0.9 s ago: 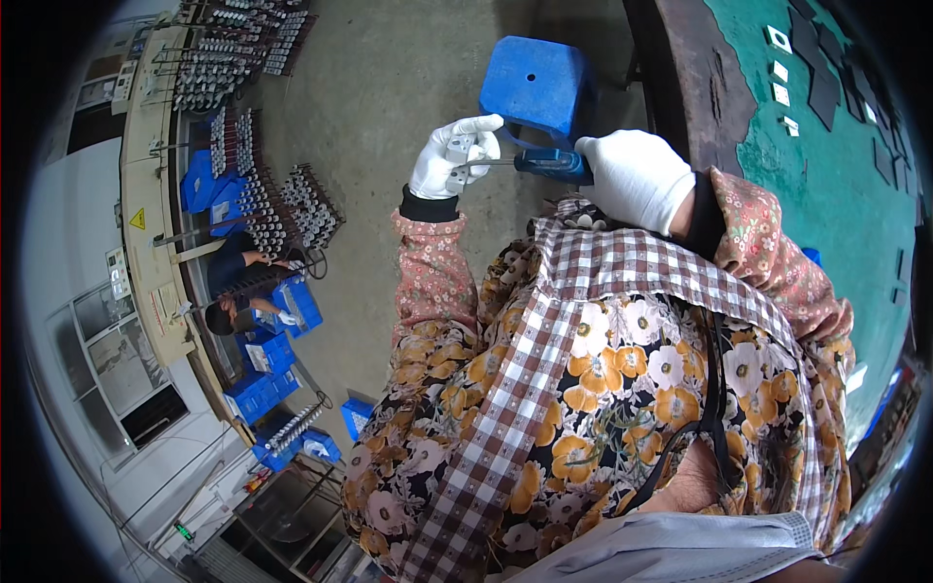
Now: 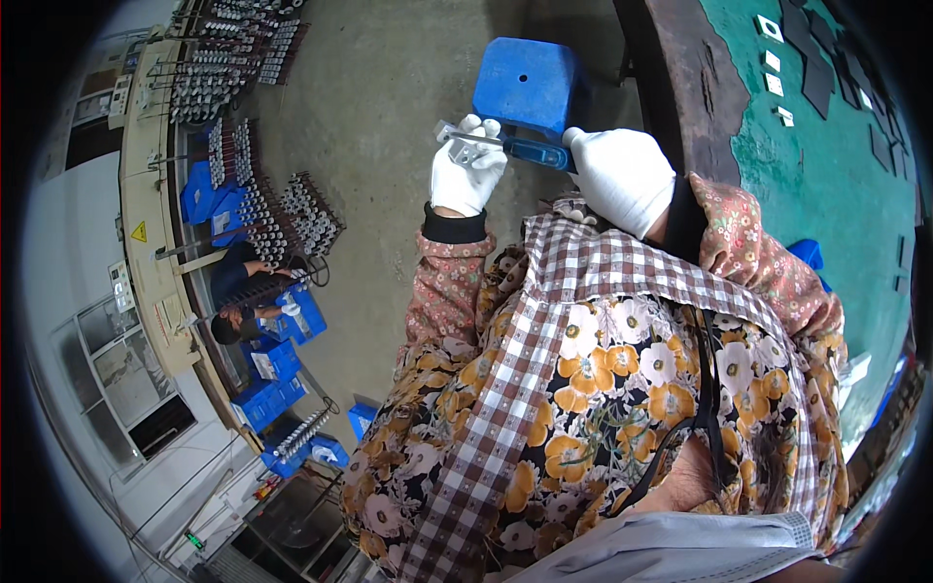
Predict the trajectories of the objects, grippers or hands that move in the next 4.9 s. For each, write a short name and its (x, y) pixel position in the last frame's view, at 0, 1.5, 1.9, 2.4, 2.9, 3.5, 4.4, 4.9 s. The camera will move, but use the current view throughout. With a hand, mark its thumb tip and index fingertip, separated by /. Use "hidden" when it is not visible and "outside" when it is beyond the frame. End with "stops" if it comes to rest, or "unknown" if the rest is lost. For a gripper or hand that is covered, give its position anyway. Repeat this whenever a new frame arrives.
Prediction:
blue air blow gun with metal nozzle: (539, 153) (686, 224) (687, 336) (680, 444) (727, 353) (698, 182) (567, 125) (565, 122)
flat silver metal bracket: (455, 138) (561, 120) (695, 164) hidden hidden hidden hidden hidden
small silver metal block: (781, 112) (781, 112) (781, 112) (781, 112) (727, 77) (652, 44) (500, 89) (511, 93)
left hand: (463, 132)/(458, 122) (570, 95)/(595, 83) (708, 188)/(722, 192) (730, 452)/(730, 446) (734, 77)/(737, 75) (643, 41)/(660, 51) (505, 79)/(503, 76) (512, 85)/(510, 81)
right hand: (583, 158)/(581, 150) (691, 263)/(708, 250) (670, 369)/(682, 359) (663, 427)/(674, 427) (700, 345)/(719, 337) (688, 206)/(702, 202) (596, 152)/(606, 142) (602, 142)/(604, 139)

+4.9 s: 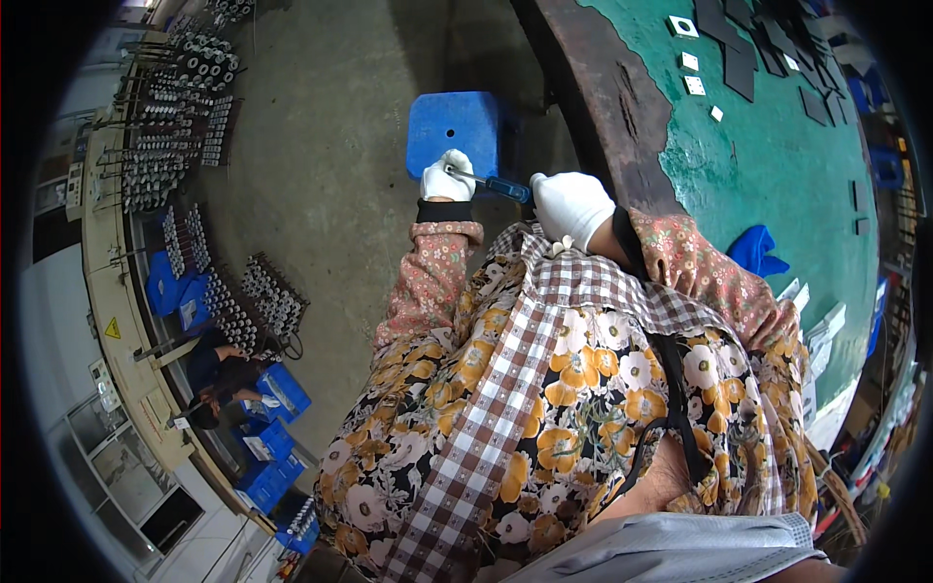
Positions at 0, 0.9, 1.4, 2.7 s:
blue air blow gun with metal nozzle: (506, 188) (534, 182) (537, 184) (566, 192)
small silver metal block: (449, 169) (475, 156) (479, 160) (504, 147)
left hand: (443, 155)/(441, 151) (453, 128)/(473, 127) (454, 136)/(471, 135) (472, 117)/(488, 126)
right hand: (545, 199)/(546, 195) (563, 212)/(569, 199) (569, 210)/(573, 199) (601, 217)/(602, 211)

